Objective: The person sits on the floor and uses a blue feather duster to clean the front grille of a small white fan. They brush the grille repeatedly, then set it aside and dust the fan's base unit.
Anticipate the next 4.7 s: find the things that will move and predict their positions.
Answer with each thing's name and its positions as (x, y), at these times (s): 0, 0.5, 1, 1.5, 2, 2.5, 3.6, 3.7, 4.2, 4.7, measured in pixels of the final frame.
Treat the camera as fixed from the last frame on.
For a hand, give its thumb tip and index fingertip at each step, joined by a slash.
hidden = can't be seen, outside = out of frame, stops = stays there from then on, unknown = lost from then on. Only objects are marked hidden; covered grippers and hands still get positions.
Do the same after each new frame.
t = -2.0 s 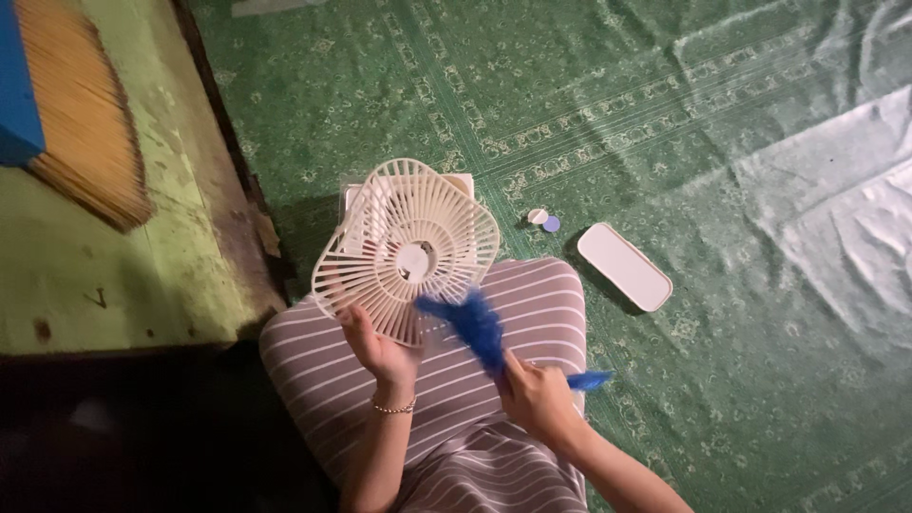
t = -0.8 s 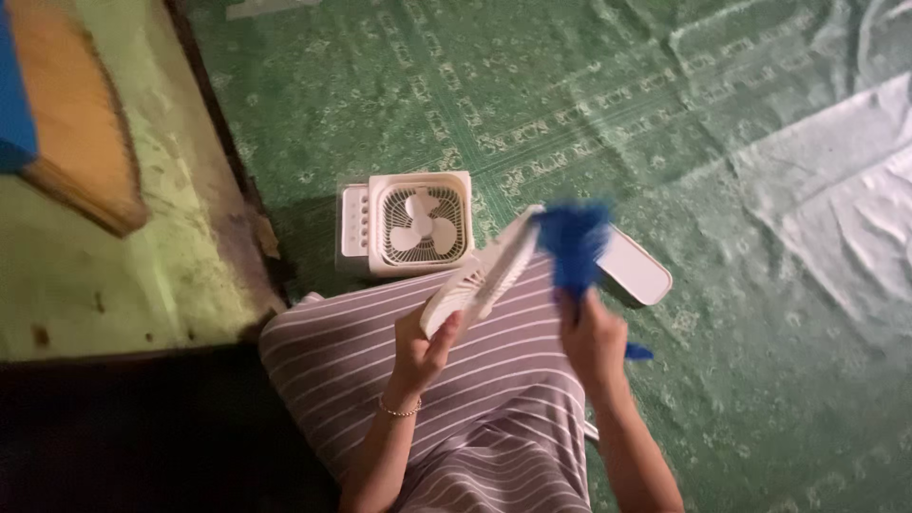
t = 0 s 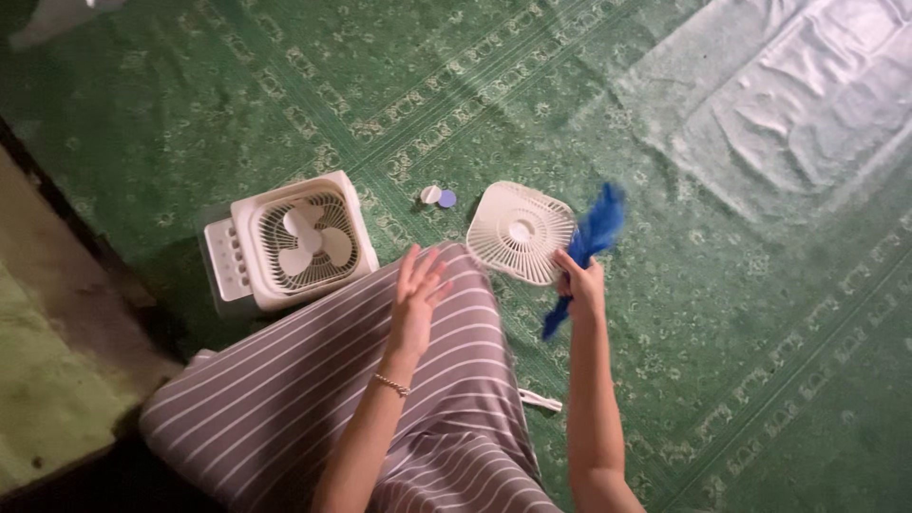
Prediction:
white fan grille: (520, 232) (545, 231) (606, 263) stops
blue feather duster: (586, 254) (590, 263) (586, 234) (564, 244) (563, 274) (552, 316) (530, 315) (508, 331) (562, 312) (560, 296)
small white fan body: (289, 245) (289, 245) (371, 218) (398, 211) (399, 174) (463, 228) (435, 228) (436, 229) (450, 240) (456, 235)
left hand: (431, 273)/(417, 246) (389, 261)/(375, 244) (373, 241)/(372, 237) (406, 230)/(413, 228) (389, 235)/(362, 213) (431, 264)/(394, 227) (436, 271)/(388, 224) stops
right hand: (557, 252)/(562, 259) (563, 255)/(585, 261) (554, 261)/(591, 232) (554, 273)/(559, 261) (555, 298)/(570, 276) (561, 332)/(553, 303) (531, 329)/(532, 314) (506, 347)/(507, 326) (559, 310)/(555, 298) (562, 304)/(555, 281)

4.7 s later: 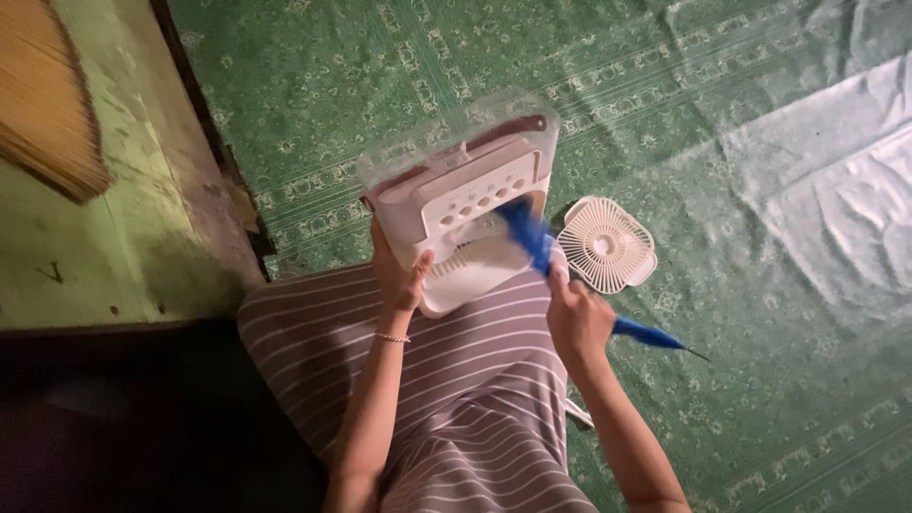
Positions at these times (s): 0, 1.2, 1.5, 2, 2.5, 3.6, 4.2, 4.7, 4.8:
blue feather duster: (559, 278) (506, 282) (469, 311) (468, 306) (458, 310) (492, 317) (467, 323) (464, 311) (485, 297)
left hand: (434, 254)/(379, 205) (429, 262)/(385, 205) (427, 267)/(385, 209) stops
right hand: (560, 286)/(554, 263) (502, 298)/(505, 276) (482, 334)/(478, 326) (482, 334)/(481, 319) (459, 331)/(461, 307) (492, 326)/(498, 319) (473, 336)/(473, 318) (473, 331)/(472, 311) (495, 315)/(493, 296)

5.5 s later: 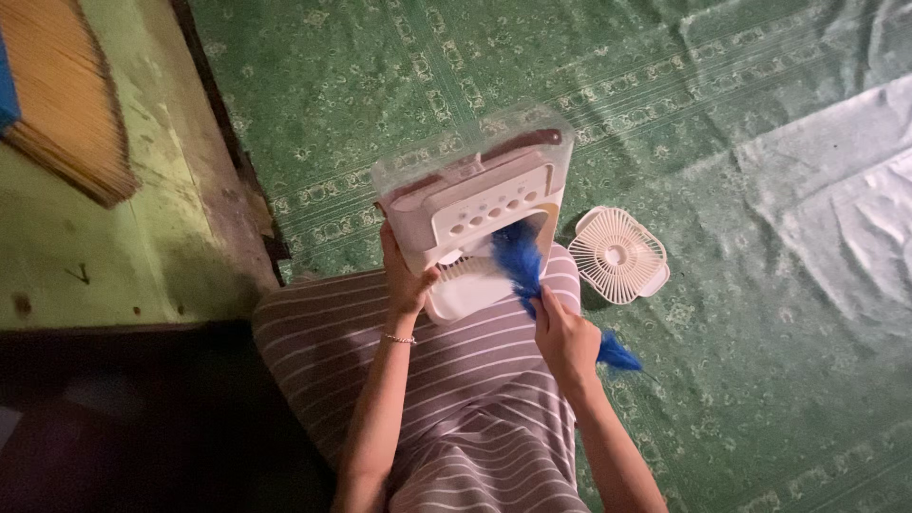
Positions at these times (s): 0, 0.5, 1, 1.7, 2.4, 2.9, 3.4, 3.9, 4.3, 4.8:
blue feather duster: (537, 295) (507, 319) (501, 324) (487, 332) (517, 291) (472, 307) (478, 324) (501, 321) (578, 299) (538, 316)
left hand: (436, 275)/(400, 213) (441, 273)/(404, 211) (441, 274)/(403, 211) (443, 258)/(400, 216) (442, 264)/(396, 211) (442, 276)/(392, 210) (435, 267)/(394, 205) (448, 262)/(400, 207) stops
right hand: (535, 302)/(541, 290) (501, 332)/(510, 325) (504, 328)/(509, 331) (488, 340)/(495, 336) (510, 305)/(519, 300) (483, 325)/(484, 316) (483, 331)/(486, 329) (501, 325)/(507, 319) (557, 300)/(571, 295) (532, 326)/(545, 330)

